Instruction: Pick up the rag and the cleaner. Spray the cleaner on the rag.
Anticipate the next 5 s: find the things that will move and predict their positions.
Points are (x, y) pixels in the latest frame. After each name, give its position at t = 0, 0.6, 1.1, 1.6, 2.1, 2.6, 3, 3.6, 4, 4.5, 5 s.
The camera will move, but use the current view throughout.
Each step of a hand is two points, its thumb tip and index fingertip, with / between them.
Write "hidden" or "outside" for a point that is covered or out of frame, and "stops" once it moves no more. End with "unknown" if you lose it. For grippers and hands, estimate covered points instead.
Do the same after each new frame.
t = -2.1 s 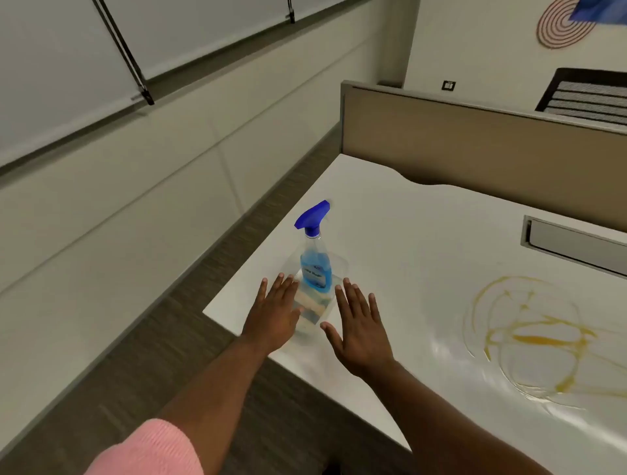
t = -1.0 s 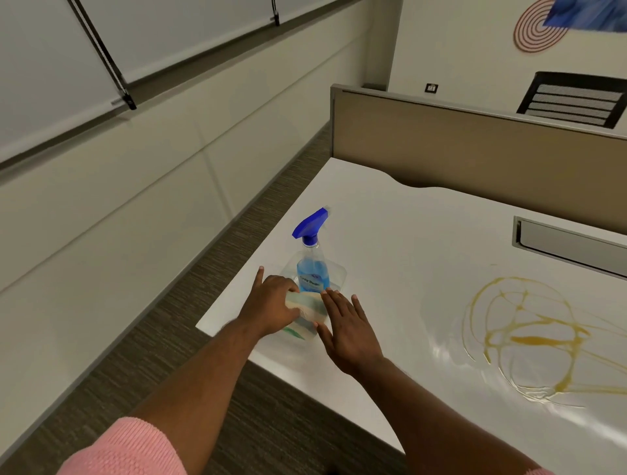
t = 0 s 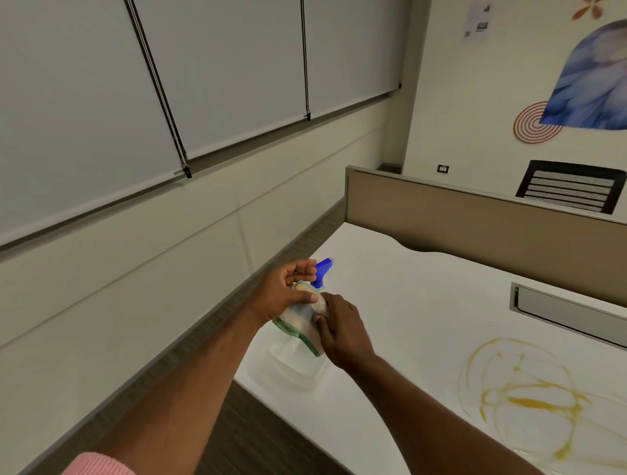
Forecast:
striped folded rag: (303, 318) (296, 331) (290, 332) (289, 326) (305, 296) (392, 239) (562, 196) outside outside outside outside
blue cleaner spray bottle: (321, 276) (321, 276) (321, 276) (307, 288) (342, 269) (502, 244) outside outside outside outside outside
left hand: (314, 302)/(312, 267) (301, 307)/(297, 279) (295, 310)/(290, 281) (293, 303)/(287, 273) (308, 272)/(302, 236) (406, 206)/(404, 164) (583, 153)/(576, 100) outside outside outside outside
right hand: (315, 314)/(316, 299) (312, 302)/(330, 285) (299, 285)/(332, 270) (305, 285)/(325, 267) (337, 230)/(352, 220) (473, 164)/(489, 159) outside outside outside outside outside

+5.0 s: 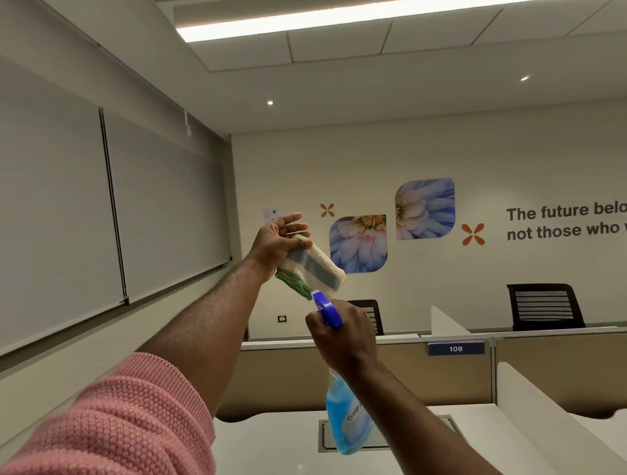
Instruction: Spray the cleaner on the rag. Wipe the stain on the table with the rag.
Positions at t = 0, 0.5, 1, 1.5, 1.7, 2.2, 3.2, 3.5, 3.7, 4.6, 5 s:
striped folded rag: (311, 270) (306, 287) (293, 340) (237, 430) (203, 464) outside (191, 467) (245, 451) (276, 448) (351, 464) outside
blue cleaner spray bottle: (346, 391) (342, 393) (344, 448) outside outside outside stops
left hand: (309, 243)/(300, 221) (305, 261)/(296, 240) (289, 318)/(280, 294) (234, 404)/(225, 376) (200, 433)/(191, 406) outside/(122, 460) (191, 433)/(187, 404) (237, 421)/(233, 391) (266, 418)/(261, 388) (330, 459)/(326, 448) outside
right hand: (315, 311)/(321, 323) (321, 313)/(326, 325) (317, 371)/(323, 378) (270, 451)/(277, 453) outside outside outside (249, 474)/(295, 446) (279, 459)/(305, 440) (341, 459)/(351, 448) outside/(334, 474)

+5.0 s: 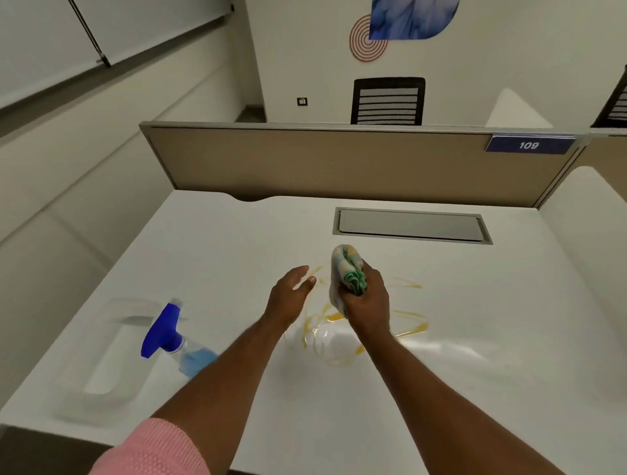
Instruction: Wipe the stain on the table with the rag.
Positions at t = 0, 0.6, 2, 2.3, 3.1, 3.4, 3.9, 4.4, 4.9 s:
striped folded rag: (348, 276) (306, 337) (295, 285) (300, 292) (346, 350) (346, 348) (350, 307) (346, 275) (350, 299)
left hand: (309, 281)/(304, 270) (271, 322)/(260, 301) (271, 322)/(259, 304) (271, 322)/(259, 305) (312, 327)/(308, 304) stops
right hand: (338, 288)/(348, 264) (305, 359)/(304, 319) (286, 291)/(285, 275) (290, 299)/(289, 283) (338, 362)/(336, 336) (337, 359)/(336, 331) (341, 316)/(341, 294) (337, 281)/(338, 264) (340, 308)/(341, 287)

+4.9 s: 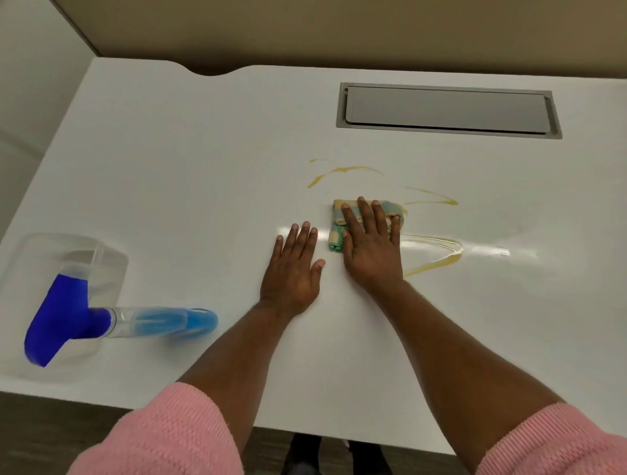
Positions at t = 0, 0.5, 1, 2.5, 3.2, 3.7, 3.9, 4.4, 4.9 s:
striped folded rag: (362, 222) (391, 296) (430, 256) (406, 274) (418, 282) (423, 247) (424, 244) (389, 244) (385, 243)
left hand: (318, 260)/(310, 231) (342, 267)/(335, 234) (371, 248)/(366, 217) (369, 269)/(376, 235) (391, 274)/(400, 241) (399, 214)/(397, 221) (382, 217)/(378, 213) (319, 224)/(311, 197) (312, 217)/(292, 187)
right hand: (349, 234)/(351, 206) (377, 308)/(381, 274) (415, 265)/(422, 234) (406, 282)/(404, 250) (444, 262)/(446, 240) (436, 233)/(420, 225) (433, 231)/(430, 220) (356, 266)/(372, 239) (362, 248)/(363, 222)

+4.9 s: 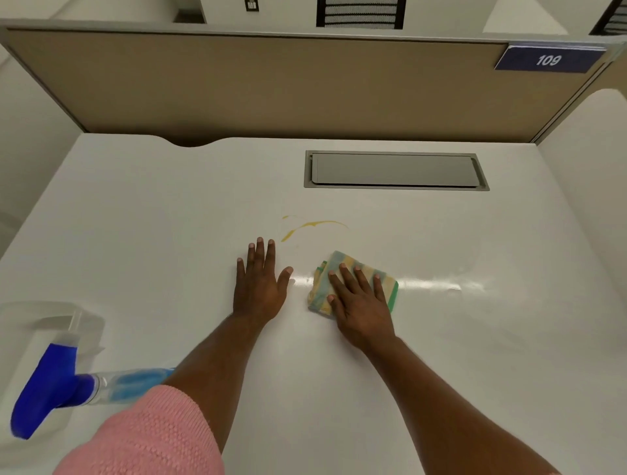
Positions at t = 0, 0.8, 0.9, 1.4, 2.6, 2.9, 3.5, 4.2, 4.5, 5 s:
striped folded rag: (353, 288) (309, 256) (302, 247) (297, 225) (324, 298) (346, 327) (426, 299) (368, 242) (340, 263) (320, 325)
left hand: (286, 269)/(267, 243) (266, 275)/(261, 248) (265, 275)/(258, 249) (267, 274)/(256, 250) (265, 275)/(254, 254) (283, 294)/(273, 269) (294, 299)/(284, 273) (293, 298)/(284, 271) (292, 297)/(284, 271) (241, 287)/(221, 269)
right hand: (333, 295)/(332, 270) (287, 266)/(283, 244) (282, 259)/(280, 237) (279, 232)/(281, 213) (302, 309)/(305, 283) (322, 336)/(324, 308) (405, 297)/(413, 275) (347, 241)/(353, 222) (319, 270)/(322, 246) (298, 341)/(293, 312)

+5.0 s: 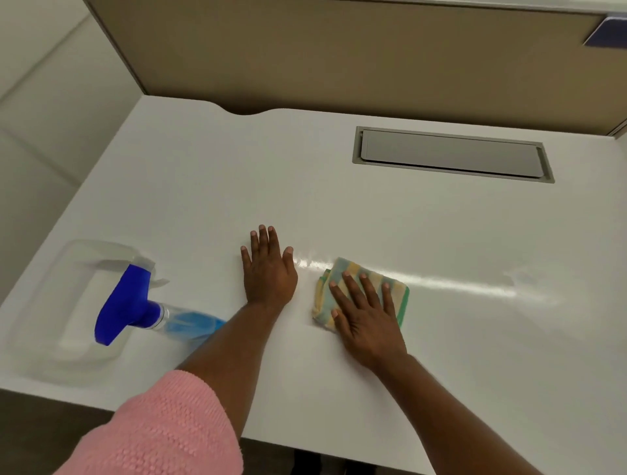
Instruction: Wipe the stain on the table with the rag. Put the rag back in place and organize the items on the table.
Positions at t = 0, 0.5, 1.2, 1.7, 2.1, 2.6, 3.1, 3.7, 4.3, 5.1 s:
striped folded rag: (361, 298) (322, 274) (309, 203) (370, 205) (432, 245) (336, 288) (345, 355) (405, 291) (396, 229) (252, 167)
left hand: (285, 252)/(267, 232) (273, 254)/(254, 237) (272, 245)/(255, 228) (271, 244)/(255, 229) (273, 248)/(258, 231) (285, 265)/(273, 244) (318, 294)/(309, 268) (391, 268)/(388, 275) (381, 240)/(370, 184) (213, 164)/(195, 138)
right hand: (337, 310)/(334, 282) (298, 288)/(293, 262) (291, 208)/(291, 191) (352, 208)/(355, 190) (411, 242)/(419, 222) (310, 300)/(311, 274) (324, 385)/(322, 336) (434, 280)/(410, 279) (420, 263)/(420, 189) (299, 160)/(295, 144)

